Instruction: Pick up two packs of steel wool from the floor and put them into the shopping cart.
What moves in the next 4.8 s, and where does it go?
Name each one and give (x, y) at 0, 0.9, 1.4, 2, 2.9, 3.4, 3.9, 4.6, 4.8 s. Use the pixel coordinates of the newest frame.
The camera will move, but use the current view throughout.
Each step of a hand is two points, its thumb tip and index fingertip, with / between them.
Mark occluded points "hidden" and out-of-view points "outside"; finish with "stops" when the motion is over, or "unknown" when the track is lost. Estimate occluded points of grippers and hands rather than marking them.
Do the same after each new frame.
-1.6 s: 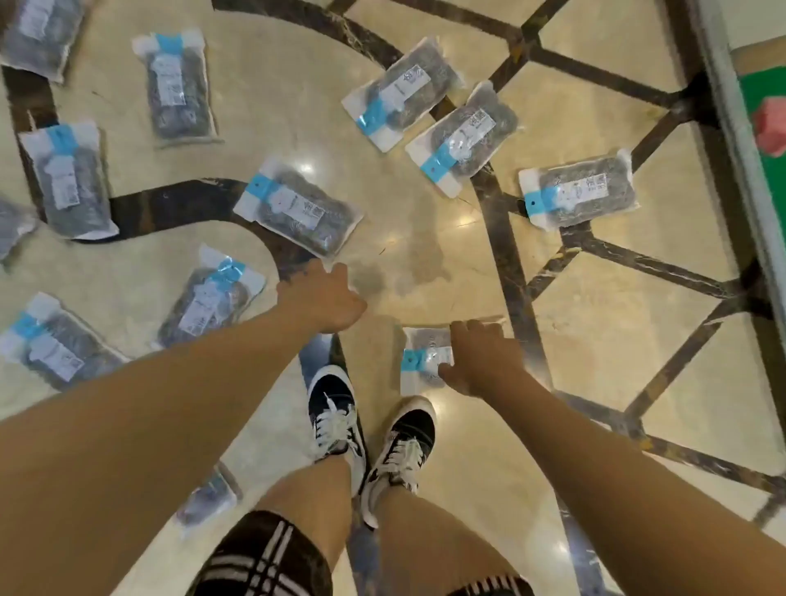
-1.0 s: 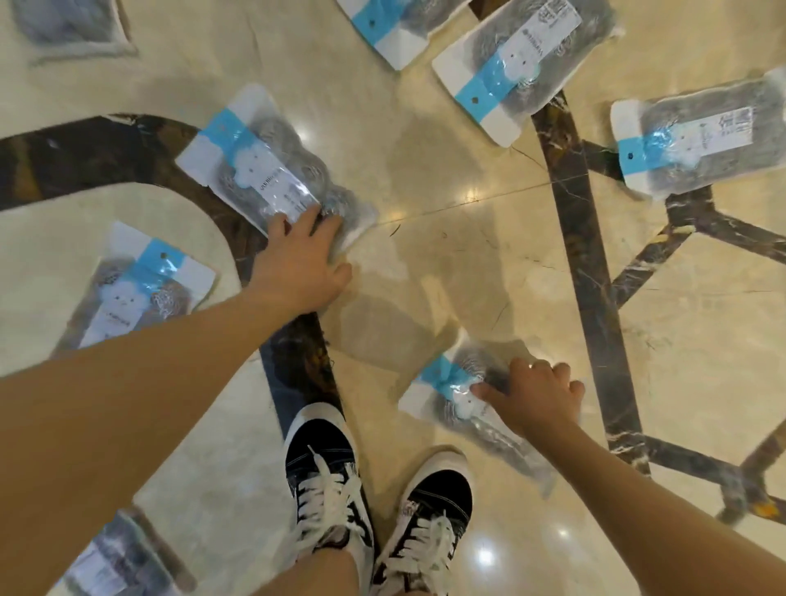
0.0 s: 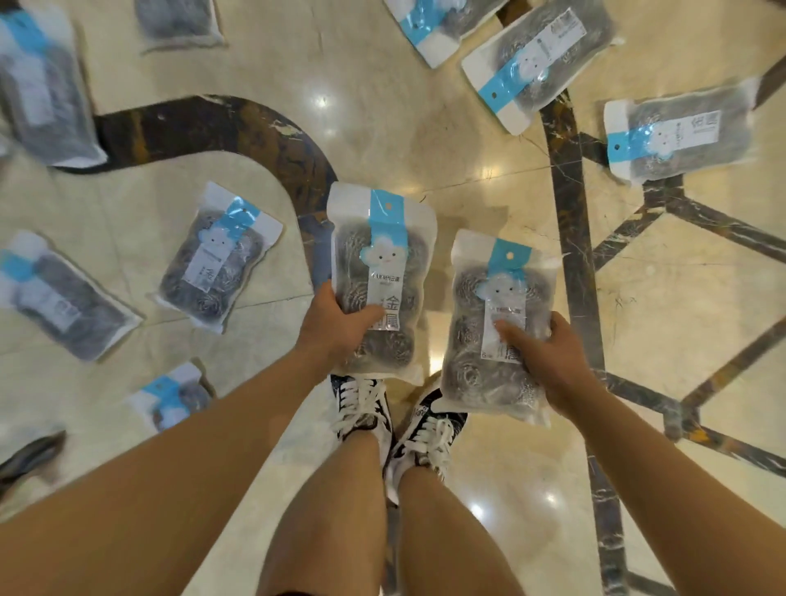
steel wool pack with blue label: (381, 280) hidden hidden hidden outside outside outside hidden hidden
steel wool pack with blue label: (497, 326) hidden hidden hidden outside outside outside outside outside

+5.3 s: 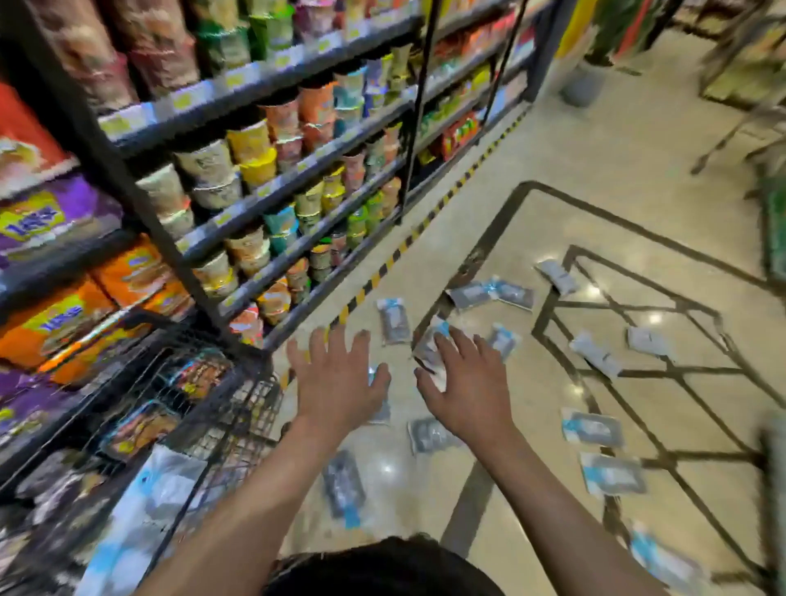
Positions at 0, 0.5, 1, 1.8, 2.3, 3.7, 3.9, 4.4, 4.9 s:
steel wool pack with blue label: (613, 474) (613, 474) (613, 474) (613, 474) (613, 474) (621, 481) (660, 495) outside outside
steel wool pack with blue label: (666, 563) (666, 563) (666, 563) (666, 563) (666, 563) (670, 559) (716, 564) outside outside
left hand: (394, 374)/(369, 355) (616, 452)/(590, 418) (725, 469)/(715, 437) outside outside (638, 487)/(639, 483) (678, 502)/(662, 475) outside outside
right hand: (430, 373)/(449, 345) (657, 492)/(681, 483) (754, 518)/(785, 524) outside outside (674, 561)/(685, 572) (720, 562)/(731, 582) outside outside

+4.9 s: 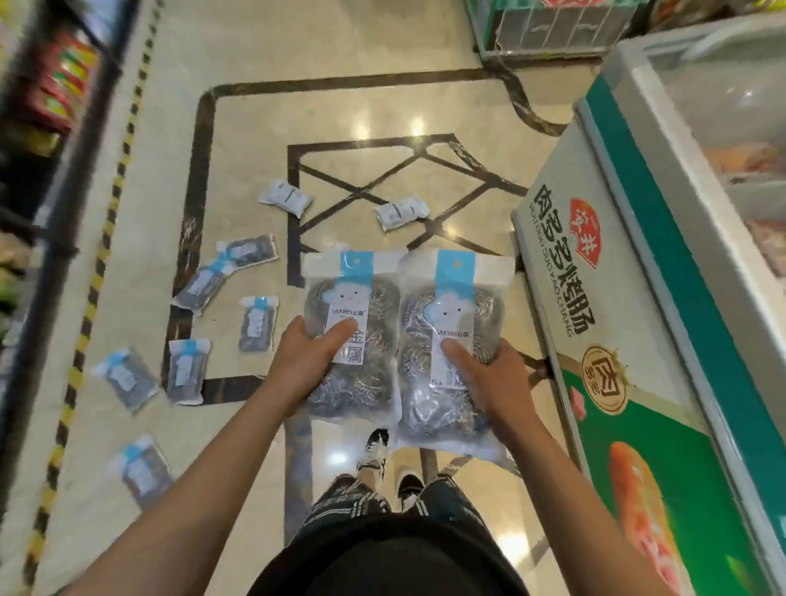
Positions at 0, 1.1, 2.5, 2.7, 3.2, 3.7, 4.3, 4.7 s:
steel wool pack with blue label: (352, 334) outside outside outside outside outside stops
steel wool pack with blue label: (451, 350) outside outside outside outside outside stops
left hand: (356, 320)/(344, 320) outside outside outside outside outside outside outside
right hand: (446, 342)/(453, 344) outside outside outside outside outside outside outside

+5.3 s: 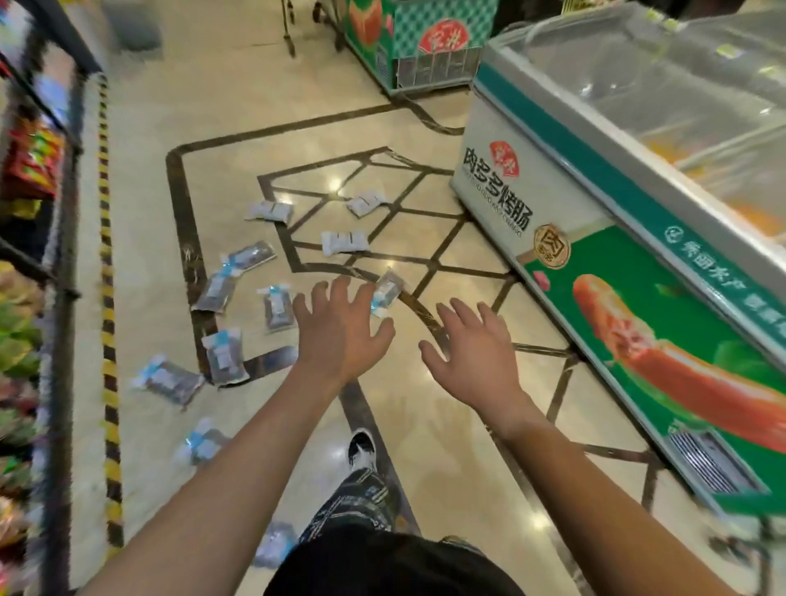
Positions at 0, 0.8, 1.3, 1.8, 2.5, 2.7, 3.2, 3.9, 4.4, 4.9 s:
steel wool pack with white back: (345, 242) (345, 242) (345, 242) (345, 242) (345, 242) (347, 249) (342, 260) (339, 211) (295, 175) (267, 335)
steel wool pack with blue label: (386, 292) (386, 292) (386, 292) (386, 292) (378, 295) (379, 287) (388, 279) (380, 195) (328, 127) (262, 250)
left hand: (387, 318)/(367, 287) (363, 168)/(348, 155) (360, 133)/(347, 135) (361, 159)/(350, 158) (363, 248)/(356, 240) (363, 252)/(358, 249) (346, 274)/(347, 267) (329, 215)/(334, 210) (283, 159)/(277, 181) (248, 326)/(253, 358)
right hand: (424, 341)/(441, 306) (398, 183)/(409, 170) (390, 140)/(397, 130) (376, 163)/(382, 164) (385, 288)/(378, 276) (384, 283)/(392, 278) (386, 275)/(397, 279) (378, 193)/(386, 194) (325, 127)/(331, 137) (251, 243)/(243, 244)

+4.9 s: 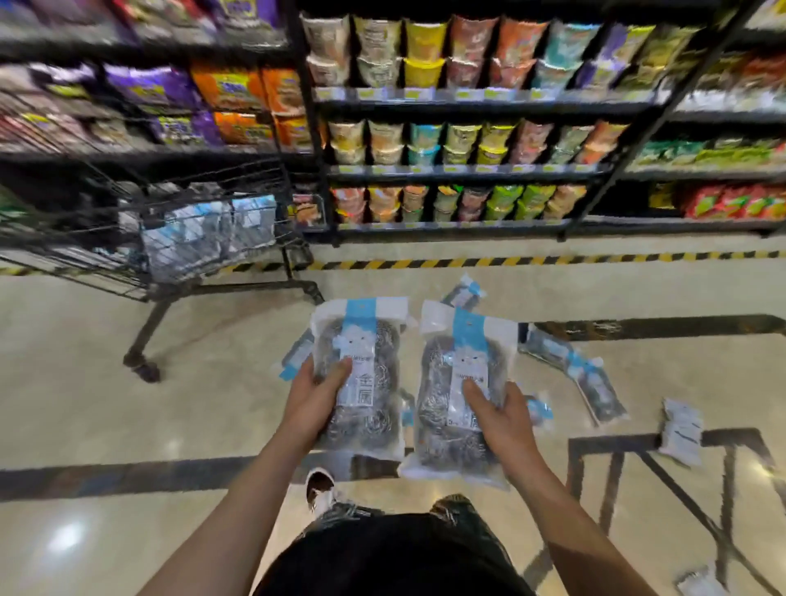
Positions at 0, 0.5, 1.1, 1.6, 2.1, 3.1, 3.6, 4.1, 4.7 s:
steel wool pack with white back: (359, 376) (152, 322) (120, 197) (109, 163) (160, 225) (158, 225) (158, 225) hidden hidden
steel wool pack with blue label: (462, 391) (279, 299) (217, 183) (199, 143) (233, 198) (224, 193) (224, 193) hidden hidden
left hand: (349, 355)/(335, 357) (142, 312)/(154, 325) (109, 189)/(118, 205) (101, 151)/(108, 174) (156, 216)/(157, 238) (132, 139)/(136, 143) (229, 200)/(246, 185) (326, 428)/(373, 406) (573, 544)/(602, 526)
right hand: (465, 379)/(488, 371) (272, 281)/(315, 277) (215, 171)/(231, 172) (199, 139)/(214, 147) (221, 191)/(245, 207) (180, 135)/(210, 142) (253, 233)/(295, 235) (312, 515)/(370, 557) outside

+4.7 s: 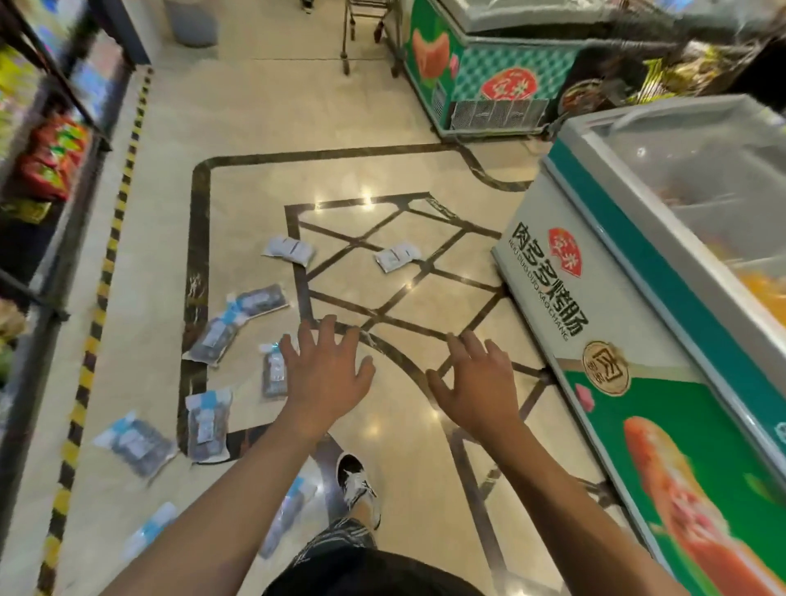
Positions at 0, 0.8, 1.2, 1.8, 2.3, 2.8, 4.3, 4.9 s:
steel wool pack with white back: (290, 251) (290, 251) (290, 251) (290, 251) (286, 248) (307, 251) (271, 321) outside
steel wool pack with white back: (397, 257) (397, 257) (397, 257) (397, 257) (395, 254) (385, 253) (258, 242) (263, 476)
left hand: (365, 352)/(350, 330) (326, 176)/(314, 176) (325, 134)/(312, 132) (326, 225)/(318, 226) (315, 243)/(302, 249) (314, 256)/(310, 251) (263, 317)/(277, 328) outside
right hand: (425, 365)/(448, 337) (376, 183)/(389, 179) (365, 138)/(373, 140) (368, 237)/(375, 236) (377, 249)/(382, 253) (378, 254)/(383, 250) (256, 245)/(249, 239) (252, 480)/(220, 473)

